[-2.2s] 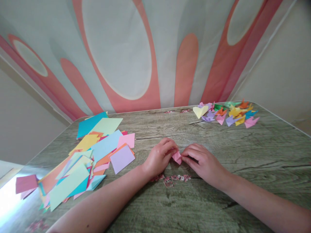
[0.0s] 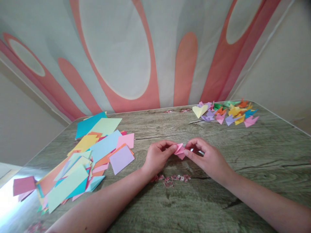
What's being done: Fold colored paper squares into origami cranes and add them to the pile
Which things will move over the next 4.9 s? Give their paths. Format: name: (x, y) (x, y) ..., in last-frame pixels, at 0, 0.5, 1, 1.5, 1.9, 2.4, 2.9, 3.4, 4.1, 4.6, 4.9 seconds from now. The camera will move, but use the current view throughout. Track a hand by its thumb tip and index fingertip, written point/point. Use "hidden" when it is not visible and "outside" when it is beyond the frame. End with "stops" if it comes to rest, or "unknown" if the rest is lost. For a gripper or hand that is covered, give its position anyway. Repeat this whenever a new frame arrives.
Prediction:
pink origami paper: (180, 151) (181, 147) (181, 153) (182, 152) (182, 155) (180, 150) (178, 160) (178, 166) (184, 167) (184, 168) (186, 169)
left hand: (178, 147)/(179, 148) (177, 146)/(174, 143) (178, 151)/(180, 150) (182, 153)/(182, 152) (181, 154)/(183, 153) (182, 155)/(183, 152) (179, 155)/(186, 147) (181, 155)/(179, 157) (184, 154)/(180, 154) (182, 154)/(180, 157) (184, 155)/(181, 158)
right hand: (186, 151)/(187, 149) (184, 154)/(185, 154) (187, 153)/(186, 148) (186, 153)/(185, 155) (185, 153)/(184, 156) (186, 152)/(184, 154) (185, 157)/(185, 161) (183, 154)/(181, 155) (184, 154)/(185, 157) stops

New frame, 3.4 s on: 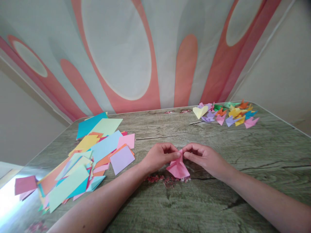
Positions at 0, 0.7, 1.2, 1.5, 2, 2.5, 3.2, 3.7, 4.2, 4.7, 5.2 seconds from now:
pink origami paper: (179, 166) (185, 167) (185, 169) (187, 170) (188, 171) (188, 171) (188, 172) (188, 171) (185, 165) (185, 168) (183, 154)
left hand: (182, 155)/(179, 158) (184, 155)/(180, 155) (183, 154)/(180, 158) (185, 156)/(181, 159) (184, 156)/(182, 159) (183, 155)/(182, 159) (183, 155)/(183, 160) (182, 154)/(183, 160) (181, 149)/(181, 155) (183, 152)/(182, 159) (175, 144)/(173, 149)
right hand: (184, 155)/(182, 155) (185, 155)/(185, 157) (184, 153)/(185, 158) (184, 153)/(185, 157) (184, 154)/(185, 157) (184, 153)/(185, 157) (183, 154)/(185, 156) (183, 154)/(185, 156) (182, 156)/(185, 161) (183, 158)/(185, 162) (186, 155)/(183, 144)

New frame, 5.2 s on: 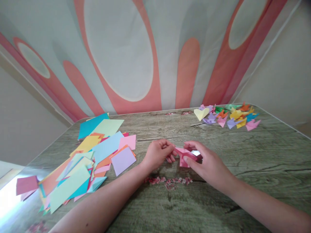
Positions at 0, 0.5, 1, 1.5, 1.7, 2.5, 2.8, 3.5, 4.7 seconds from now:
pink origami paper: (185, 156) (190, 156) (191, 158) (191, 158) (192, 159) (191, 163) (191, 164) (192, 167) (187, 169)
left hand: (177, 146)/(175, 151) (183, 153)/(182, 157) (184, 155)/(181, 157) (186, 157)/(182, 160) (187, 158)/(183, 160) (182, 153)/(182, 160) (181, 152)/(181, 160) (186, 158)/(181, 157) (186, 157)/(183, 160)
right hand: (188, 157)/(185, 146) (193, 152)/(185, 149) (187, 157)/(182, 155) (185, 155)/(180, 153) (186, 157)/(179, 154) (187, 158)/(179, 153) (187, 158)/(179, 151) (185, 157)/(183, 158) (187, 154)/(186, 158)

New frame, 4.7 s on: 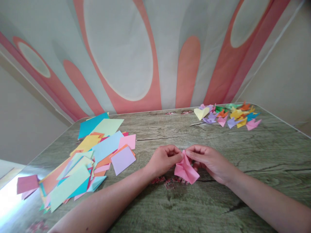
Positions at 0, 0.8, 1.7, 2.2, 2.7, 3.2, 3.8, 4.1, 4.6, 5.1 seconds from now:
right hand: (186, 153)/(185, 158) (185, 158)/(186, 160) (185, 156)/(185, 160) (185, 156)/(185, 160) (186, 156)/(186, 159) (184, 155)/(185, 161) (184, 158)/(186, 162) stops

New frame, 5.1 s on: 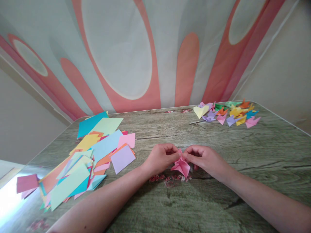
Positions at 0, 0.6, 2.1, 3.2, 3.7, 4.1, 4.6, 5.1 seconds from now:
pink origami paper: (182, 165) (184, 171) (180, 159) (188, 166) (190, 171) (188, 169) (182, 150) (181, 153)
left hand: (182, 154)/(180, 159) (183, 160)/(182, 164) (183, 153)/(180, 155) (181, 153)/(180, 155) (181, 163)/(180, 171) (177, 162)/(176, 167) (179, 150)/(176, 155) (179, 152)/(174, 153)
right hand: (184, 156)/(184, 161) (184, 157)/(185, 160) (183, 155)/(183, 158) (183, 157)/(183, 158) (184, 159)/(182, 157) (184, 158)/(184, 154) (189, 149)/(185, 147) (189, 147)/(188, 145)

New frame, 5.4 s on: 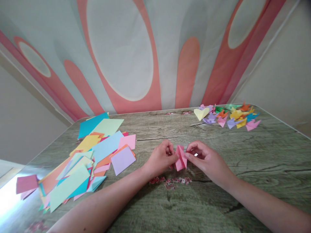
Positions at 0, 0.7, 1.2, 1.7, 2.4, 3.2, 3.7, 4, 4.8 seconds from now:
pink origami paper: (181, 159) (183, 160) (179, 146) (181, 156) stops
left hand: (179, 157)/(173, 153) (177, 160)/(185, 155) (176, 151)/(175, 149) (176, 153)/(178, 150) (179, 157)/(179, 152) (177, 154)/(181, 152) (179, 155)/(180, 153) (183, 157)/(182, 155) (184, 157)/(183, 158)
right hand: (187, 155)/(189, 154) (189, 156)/(183, 159) (198, 146)/(192, 142) (187, 157)/(185, 153) (187, 156)/(184, 153) (185, 156)/(180, 153) (184, 155)/(180, 154) (184, 156)/(181, 152) (185, 156)/(184, 156)

